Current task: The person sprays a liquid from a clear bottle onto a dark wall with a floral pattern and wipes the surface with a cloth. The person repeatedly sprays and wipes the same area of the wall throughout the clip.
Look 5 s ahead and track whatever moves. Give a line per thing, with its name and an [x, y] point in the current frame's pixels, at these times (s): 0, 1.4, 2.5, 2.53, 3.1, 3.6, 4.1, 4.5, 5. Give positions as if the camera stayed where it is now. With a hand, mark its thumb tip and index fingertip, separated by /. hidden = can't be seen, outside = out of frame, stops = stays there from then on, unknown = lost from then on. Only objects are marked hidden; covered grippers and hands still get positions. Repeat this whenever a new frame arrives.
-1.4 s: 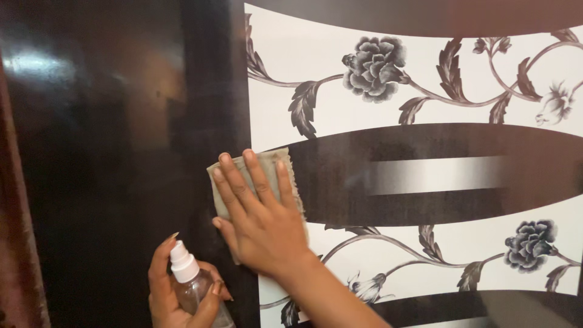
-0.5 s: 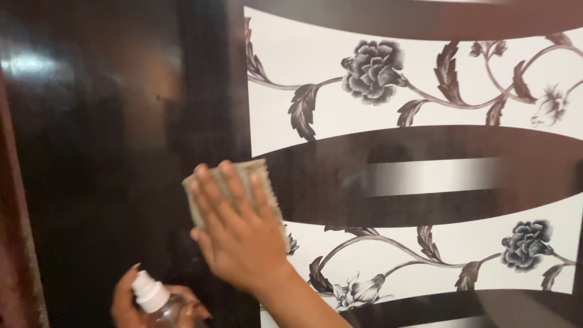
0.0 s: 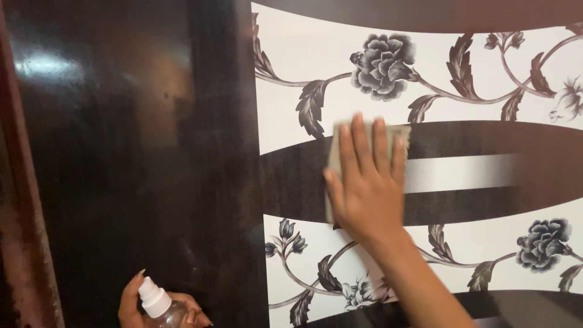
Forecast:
clear spray bottle with white nozzle: [164, 312] [225, 290] [229, 289] [228, 287] [225, 286] [230, 285] [231, 292] [226, 298] [227, 295]
folded beige cloth: [368, 169] [340, 197] [316, 181] [292, 190] [488, 200] [347, 180] [471, 180] [335, 293] [336, 177]
left hand: [191, 304]/[146, 278] [241, 276]/[201, 227] [247, 280]/[209, 235] [246, 280]/[208, 236] [242, 275]/[206, 236] [246, 275]/[212, 231] [245, 286]/[211, 236] [243, 290]/[212, 240] [243, 288]/[207, 238]
right hand: [327, 167]/[345, 122] [308, 218]/[322, 173] [265, 203]/[282, 148] [259, 211]/[270, 156] [455, 192]/[492, 157] [311, 189]/[333, 147] [437, 170]/[472, 132] outside/[293, 289] [292, 189]/[305, 139]

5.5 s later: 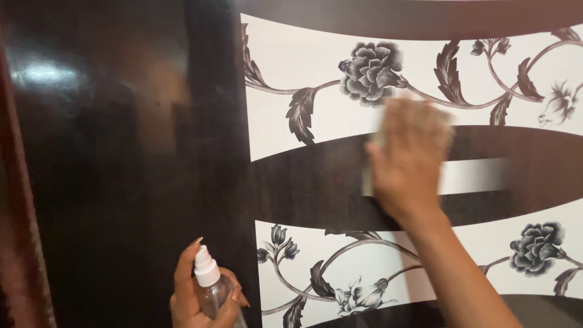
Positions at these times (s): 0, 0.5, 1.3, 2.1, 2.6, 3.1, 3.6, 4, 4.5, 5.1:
folded beige cloth: [407, 146] [340, 193] [383, 186] [397, 261] [448, 233] [272, 184] [508, 184] [332, 242] [247, 194] [430, 194]
right hand: [369, 141]/[392, 95] [315, 215]/[318, 169] [351, 198]/[368, 155] [356, 280]/[368, 223] [414, 227]/[447, 191] [239, 229]/[238, 167] [485, 166]/[522, 140] [298, 252]/[311, 205] [211, 223]/[209, 169] [398, 190]/[434, 151]

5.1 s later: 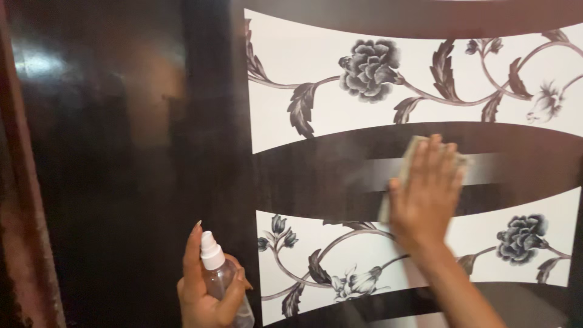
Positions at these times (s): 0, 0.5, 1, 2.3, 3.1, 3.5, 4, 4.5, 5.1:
clear spray bottle with white nozzle: [221, 281] [238, 268] [366, 248] [188, 278] [190, 278] [189, 279] [192, 281] [189, 280] [244, 245]
folded beige cloth: [424, 184] [430, 215] [433, 213] [324, 172] [232, 189] [414, 124] [340, 265] [426, 221] [262, 206]
left hand: [236, 276]/[196, 225] [254, 262]/[219, 209] [369, 241]/[377, 192] [204, 269]/[161, 226] [206, 269]/[165, 225] [203, 271]/[164, 225] [205, 270]/[163, 226] [202, 270]/[161, 226] [246, 227]/[201, 189]
right hand: [393, 180]/[427, 143] [393, 221]/[412, 180] [398, 218]/[421, 178] [293, 182]/[306, 139] [199, 219]/[191, 169] [386, 120]/[406, 75] [307, 275]/[319, 232] [408, 214]/[441, 191] [256, 258]/[249, 218]

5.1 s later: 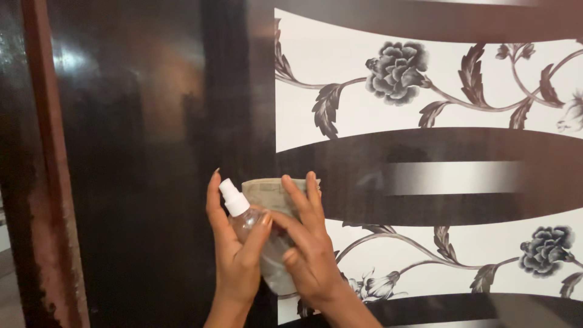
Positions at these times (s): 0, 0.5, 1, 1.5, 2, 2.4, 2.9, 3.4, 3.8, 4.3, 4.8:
clear spray bottle with white nozzle: [259, 239] [265, 229] [449, 208] [453, 217] [453, 221] [451, 219] [450, 218] [454, 221] [455, 221] [427, 221] [429, 228]
folded beige cloth: [278, 200] [287, 199] [286, 208] [269, 164] [215, 200] [333, 249] [343, 204] [277, 169] [284, 236] [335, 236] [222, 182]
left hand: [261, 220]/[217, 181] [275, 219]/[237, 183] [318, 219]/[300, 181] [304, 163]/[277, 124] [260, 200]/[227, 162] [368, 280]/[361, 224] [369, 233]/[353, 178] [306, 163]/[290, 124] [308, 240]/[305, 206] [362, 255]/[361, 213] [257, 176]/[234, 135]
right hand: [271, 252]/[265, 211] [273, 261]/[279, 210] [431, 223]/[475, 174] [427, 227]/[468, 188] [426, 228]/[473, 189] [425, 230]/[470, 189] [424, 228]/[471, 193] [426, 228]/[478, 194] [439, 230]/[475, 197] [423, 231]/[449, 182] [422, 220]/[457, 159]

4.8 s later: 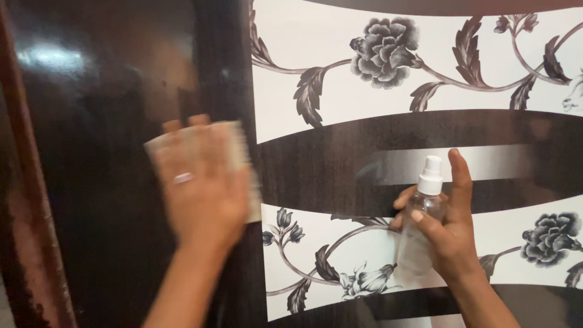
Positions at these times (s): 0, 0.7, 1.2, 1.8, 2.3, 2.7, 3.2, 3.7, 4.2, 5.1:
clear spray bottle with white nozzle: [423, 221] [422, 235] [429, 237] [433, 239] [428, 238] [431, 237] [427, 242] stops
folded beige cloth: [204, 178] [167, 233] [353, 234] [351, 160] [275, 153] [386, 155] [242, 148] [328, 181] [271, 226] [331, 214]
left hand: [242, 171]/[215, 128] [203, 224]/[173, 189] [387, 260]/[393, 218] [376, 175]/[387, 129] [311, 153]/[303, 105] [405, 189]/[440, 153] [277, 147]/[264, 103] [354, 204]/[360, 159] [300, 236]/[294, 190] [359, 245]/[374, 204]
right hand: [415, 213]/[452, 149] [422, 229]/[464, 175] [432, 233]/[475, 183] [435, 236]/[483, 183] [431, 236]/[478, 184] [434, 237]/[481, 185] [431, 240]/[474, 188] [427, 238]/[468, 189] stops

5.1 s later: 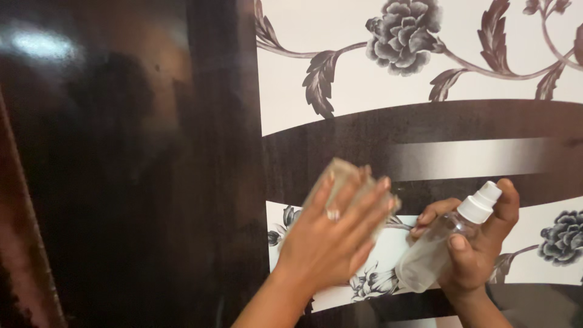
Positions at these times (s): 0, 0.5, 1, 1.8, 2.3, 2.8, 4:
folded beige cloth: [344, 210] [306, 186] [229, 152] [367, 169] [338, 157] [288, 199] [345, 181]
left hand: [374, 244]/[392, 200] [342, 205]/[339, 152] [277, 141]/[246, 92] [401, 195]/[419, 148] [382, 174]/[386, 120] [317, 207]/[304, 156] [376, 205]/[378, 155]

